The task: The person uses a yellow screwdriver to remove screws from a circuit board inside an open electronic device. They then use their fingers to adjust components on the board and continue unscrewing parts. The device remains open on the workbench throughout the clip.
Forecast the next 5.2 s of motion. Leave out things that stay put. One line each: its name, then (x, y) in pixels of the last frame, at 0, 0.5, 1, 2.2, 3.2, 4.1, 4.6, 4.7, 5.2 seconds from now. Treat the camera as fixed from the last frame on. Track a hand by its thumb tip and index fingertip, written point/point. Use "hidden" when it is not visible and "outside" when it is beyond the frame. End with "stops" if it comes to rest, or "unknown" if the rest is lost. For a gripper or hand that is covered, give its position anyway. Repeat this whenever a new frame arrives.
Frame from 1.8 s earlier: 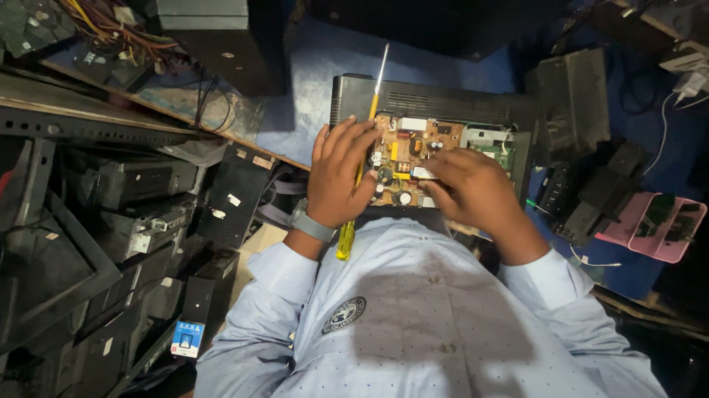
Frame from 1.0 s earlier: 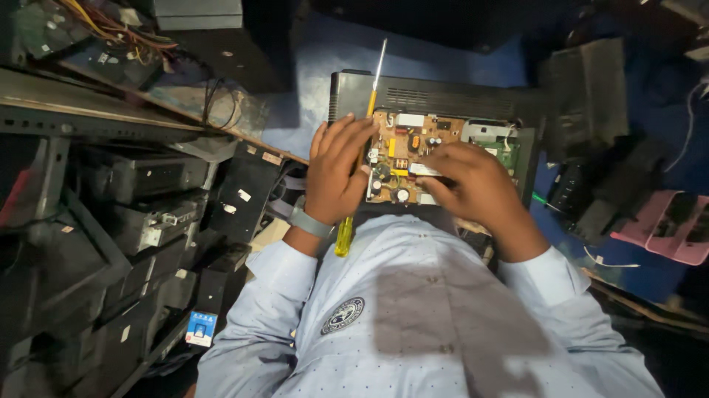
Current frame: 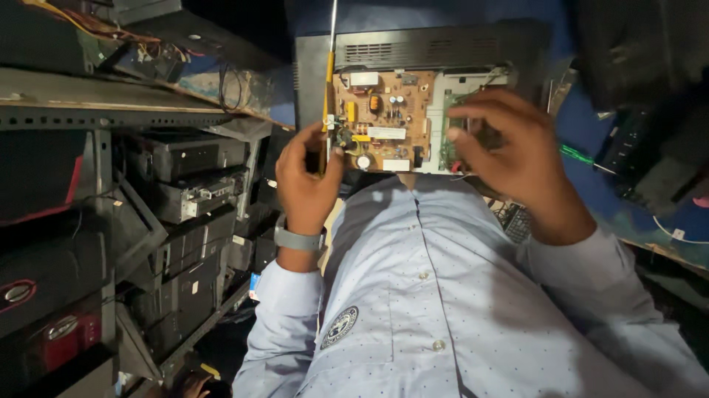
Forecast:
yellow screwdriver: (327, 111) (332, 110) (332, 110) (323, 110) (334, 99) (337, 97) (334, 98) (332, 101) (319, 118)
left hand: (335, 150)/(319, 124) (342, 148)/(321, 111) (343, 147)/(323, 110) (332, 151)/(309, 115) (337, 117)/(335, 89) (335, 119)/(336, 94) (332, 115)/(334, 89) (329, 112)/(334, 86) (339, 100)/(331, 73)
right hand: (451, 135)/(453, 112) (467, 141)/(459, 129) (436, 174)/(442, 117) (428, 180)/(439, 109) (391, 100)/(398, 75) (383, 121)/(392, 69) (380, 136)/(385, 91) (374, 118)/(383, 73) (344, 93)/(343, 69)

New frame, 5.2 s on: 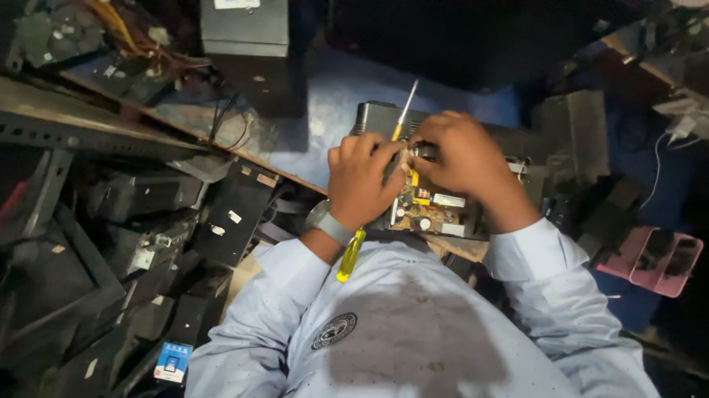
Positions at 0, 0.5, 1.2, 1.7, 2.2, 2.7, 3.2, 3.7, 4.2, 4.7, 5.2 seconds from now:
right hand: (412, 163)/(414, 143) (414, 159)/(417, 137) (417, 155)/(417, 141) (413, 159)/(416, 146) (416, 158)/(418, 147) (416, 160)/(413, 147) (413, 141)/(415, 135) (411, 157)/(416, 145) stops

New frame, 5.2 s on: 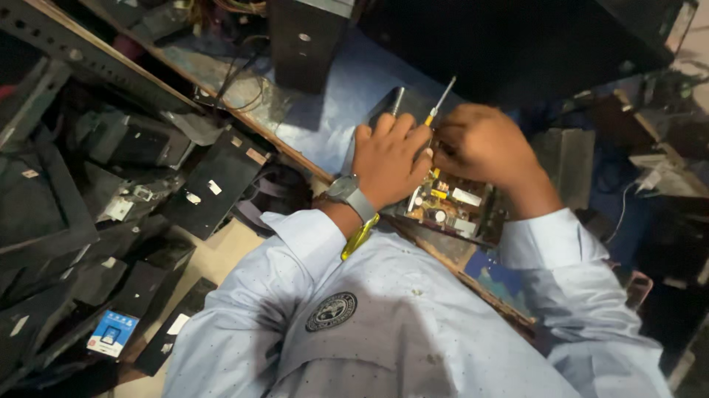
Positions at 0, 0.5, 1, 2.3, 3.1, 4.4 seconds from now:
right hand: (438, 155)/(445, 140) (441, 155)/(448, 139) (449, 164)/(441, 133) (444, 163)/(439, 143) (465, 136)/(467, 116) (526, 251)/(532, 239)

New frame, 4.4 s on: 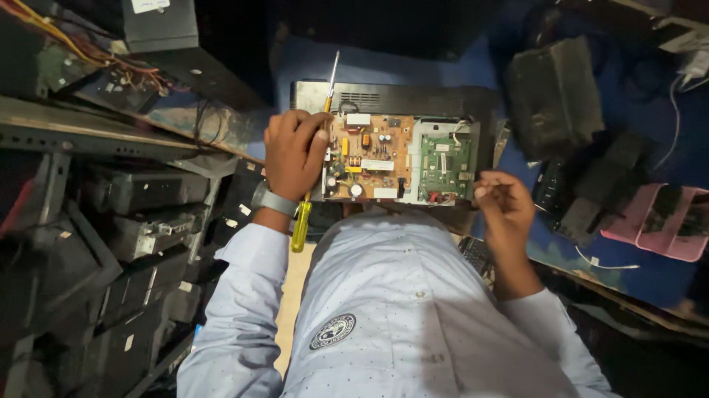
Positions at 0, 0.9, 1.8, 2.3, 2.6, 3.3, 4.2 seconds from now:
right hand: (480, 190)/(485, 175) (454, 204)/(462, 189) (399, 221)/(412, 205) (396, 220)/(406, 202) (397, 224)/(404, 190) (399, 216)/(403, 206) (395, 214)/(406, 203)

